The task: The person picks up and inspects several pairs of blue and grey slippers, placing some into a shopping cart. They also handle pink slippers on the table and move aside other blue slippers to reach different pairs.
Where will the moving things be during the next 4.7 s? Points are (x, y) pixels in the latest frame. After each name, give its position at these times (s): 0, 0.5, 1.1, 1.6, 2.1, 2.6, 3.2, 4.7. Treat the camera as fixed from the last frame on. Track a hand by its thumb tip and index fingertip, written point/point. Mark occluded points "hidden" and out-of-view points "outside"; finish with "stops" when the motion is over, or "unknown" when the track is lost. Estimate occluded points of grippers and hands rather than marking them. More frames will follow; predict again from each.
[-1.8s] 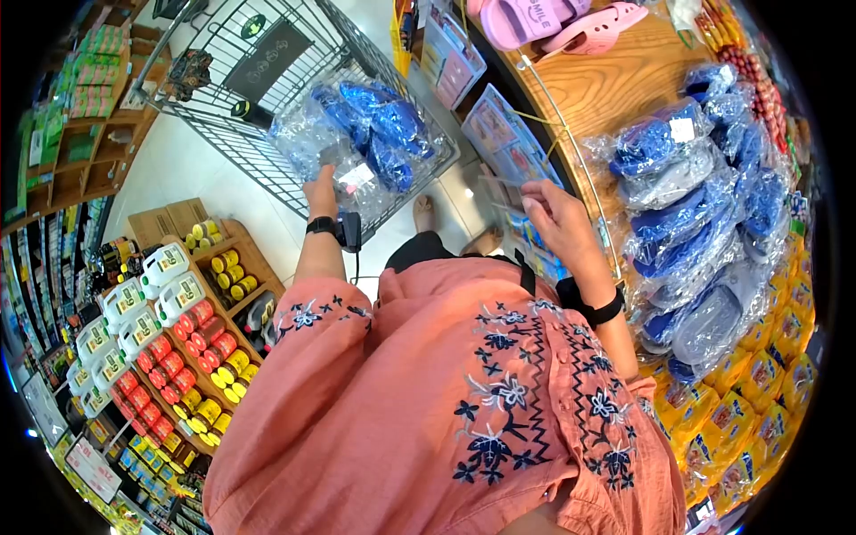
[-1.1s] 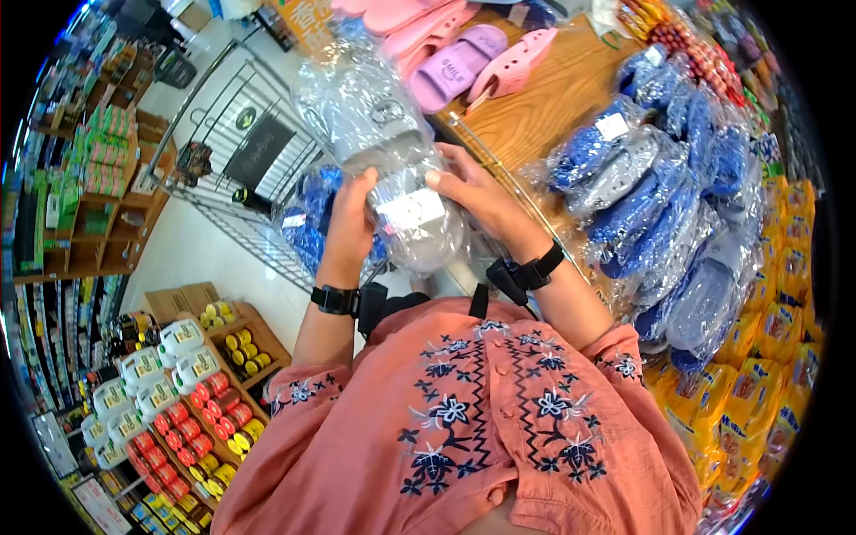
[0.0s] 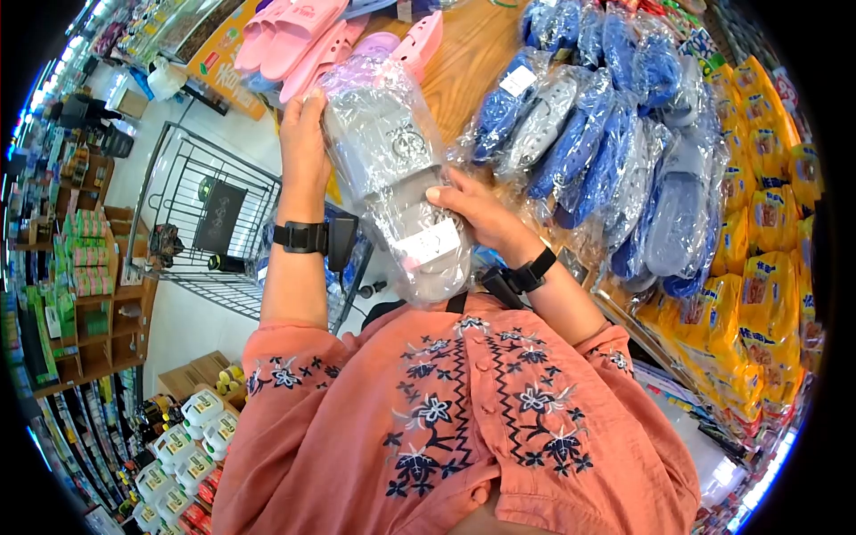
grey slippers in plastic bag: (399, 181) (443, 134) (478, 111) (490, 129) (568, 125) (664, 171) (659, 171) (642, 200)
left hand: (313, 90)/(324, 93) (390, 130)/(390, 118) (491, 122)/(457, 87) (458, 94)/(503, 108) (568, 106)/(587, 124) (689, 163)/(681, 177) (657, 234)/(670, 182) (316, 247)/(321, 258)
right hand: (431, 190)/(419, 172) (478, 145)/(464, 135) (507, 145)/(520, 120) (514, 198)/(552, 131) (597, 207)/(639, 165) (677, 222)/(704, 208) (668, 247)/(691, 223) (402, 220)/(402, 213)

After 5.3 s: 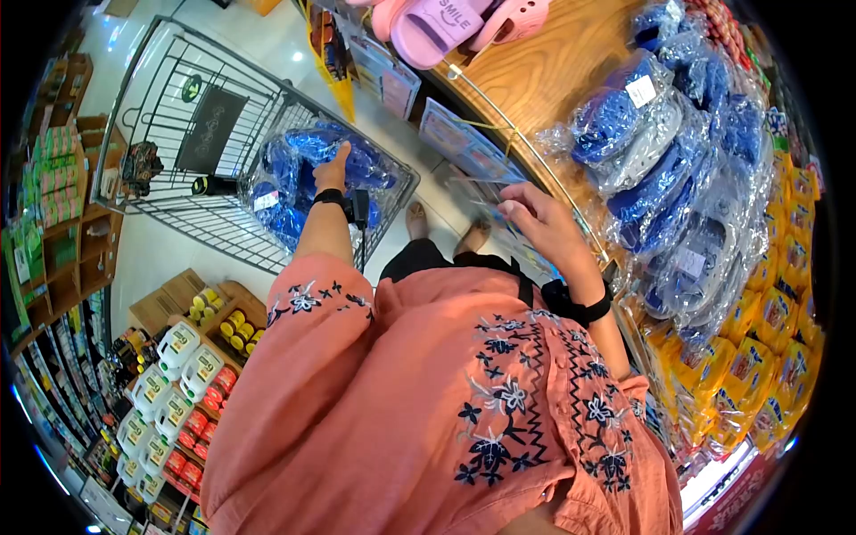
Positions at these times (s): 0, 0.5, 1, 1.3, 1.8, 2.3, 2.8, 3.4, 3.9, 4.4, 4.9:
blue perforated slippers in plastic bag: (330, 151) (335, 156) (296, 197) (326, 170) (468, 148) (493, 133) (373, 153) (479, 134) (668, 192) (699, 204) (705, 214)
left hand: (347, 144)/(325, 170) (346, 151)/(331, 169) (277, 213)/(289, 194) (281, 214)/(331, 175) (449, 189)/(474, 152) (404, 132)/(491, 117) (327, 174)/(397, 132) (431, 115)/(498, 126) (700, 212)/(688, 188) (716, 230)/(703, 183) (706, 243)/(712, 197)
right hand: (510, 206)/(508, 196) (504, 212)/(502, 201) (460, 196)/(452, 183) (382, 213)/(377, 116) (543, 208)/(539, 107) (574, 208)/(583, 127) (423, 274)/(416, 187) (536, 240)/(581, 149) (702, 275)/(726, 245) (702, 278)/(727, 271) (702, 307)/(727, 296)

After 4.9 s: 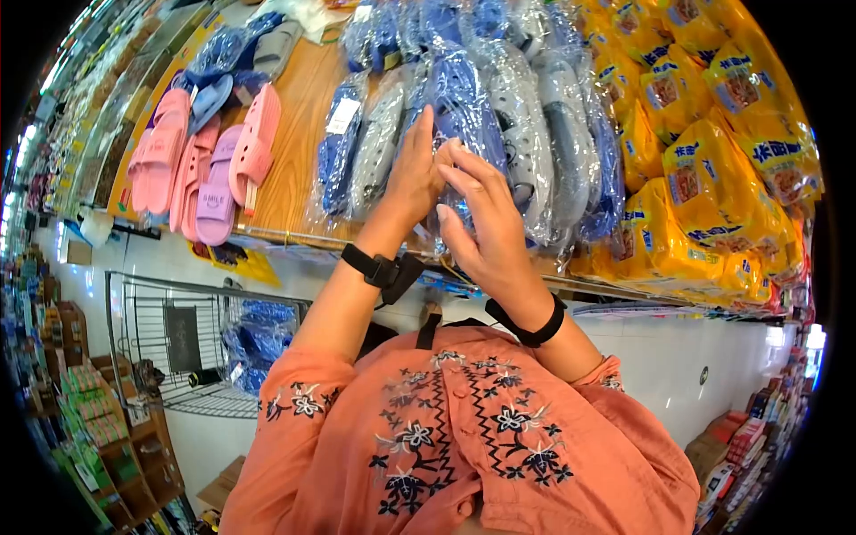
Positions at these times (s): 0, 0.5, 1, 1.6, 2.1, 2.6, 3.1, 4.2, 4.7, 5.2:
blue perforated slippers in plastic bag: (464, 127) (466, 147) stops
blue bear-print slippers in plastic bag: hidden hidden (231, 347) (227, 342) (215, 350) (188, 377) (198, 350) (249, 257) (287, 230) (327, 213)
left hand: (453, 151)/(424, 115) (250, 287)/(252, 282) (262, 363)/(268, 369) (249, 338)/(224, 333) (218, 348)/(212, 347) (193, 409)/(195, 397) (194, 407)/(199, 387) (201, 263)/(207, 245) (242, 219)/(266, 205) (268, 191)/(307, 182)
right hand: (447, 212)/(448, 170) (334, 301)/(333, 293) (291, 323)/(296, 324) (288, 323)/(296, 324) (280, 327)/(288, 328) (233, 334)/(242, 328) (171, 276)/(181, 276) (319, 260)/(307, 261) (349, 237)/(328, 245) (342, 255)/(361, 214)

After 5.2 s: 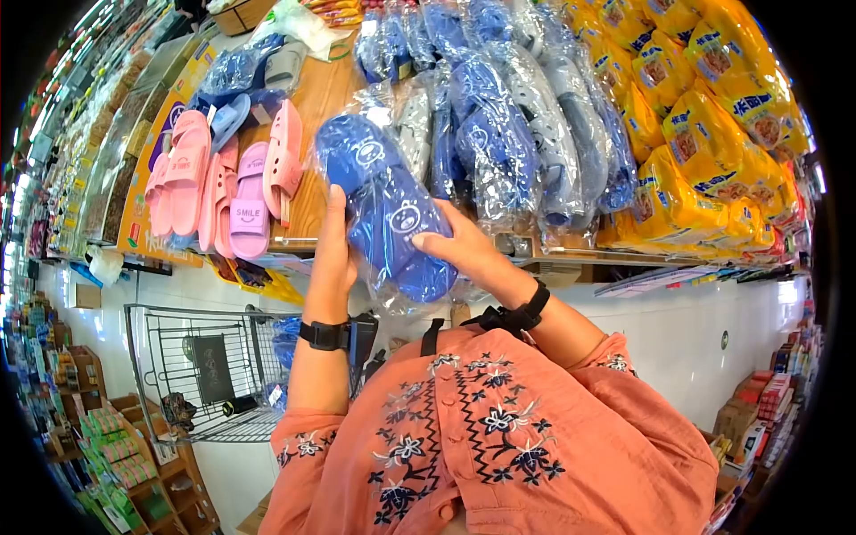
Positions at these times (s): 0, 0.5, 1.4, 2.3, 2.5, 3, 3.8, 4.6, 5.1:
blue bear-print slippers in plastic bag: (384, 207) (429, 120) (430, 142) stops
blue slippers in bag with white label: (277, 397) (277, 397) (277, 397) (277, 397) (283, 403) (282, 396) (209, 399) (193, 354) (177, 379)
left hand: (335, 184)/(365, 177) (420, 153)/(384, 137) (366, 194)/(346, 178) (291, 400)/(289, 417) (298, 397)/(302, 409) (301, 393)/(309, 403) (249, 395)/(255, 385) (235, 356)/(246, 328) (222, 353)/(253, 312)
right hand: (414, 239)/(418, 204) (432, 167)/(467, 126) (376, 233)/(363, 197) (323, 332)/(325, 329) (324, 330)/(327, 327) (322, 330)/(327, 327) (280, 346)/(287, 336) (262, 350)/(246, 304) (268, 401)/(233, 381)

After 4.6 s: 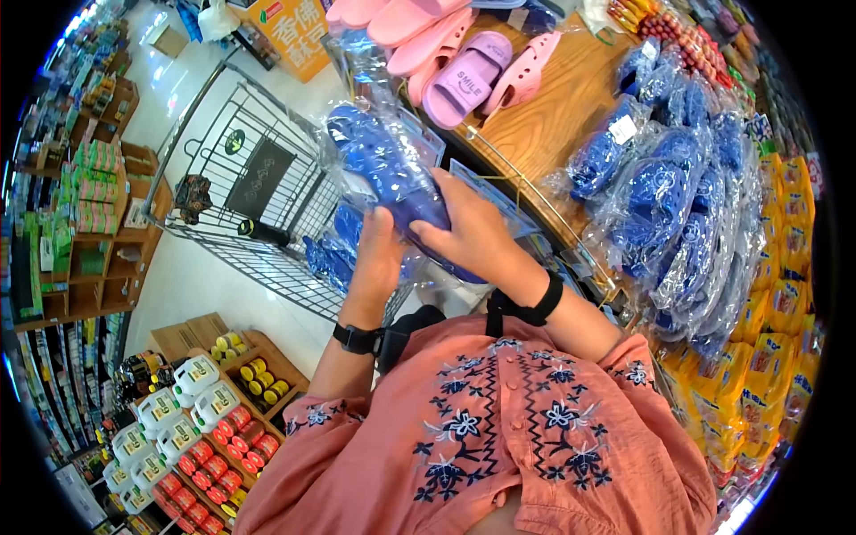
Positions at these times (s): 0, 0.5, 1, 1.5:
blue slippers in bag with white label: (395, 181) (428, 218) (502, 200) (617, 192)
left hand: (376, 207)/(400, 184) (388, 197)/(457, 186) (426, 198)/(472, 204) (571, 166)/(559, 148)
right hand: (418, 226)/(438, 167) (433, 305)/(415, 252) (478, 288)/(486, 217) (611, 225)/(630, 175)

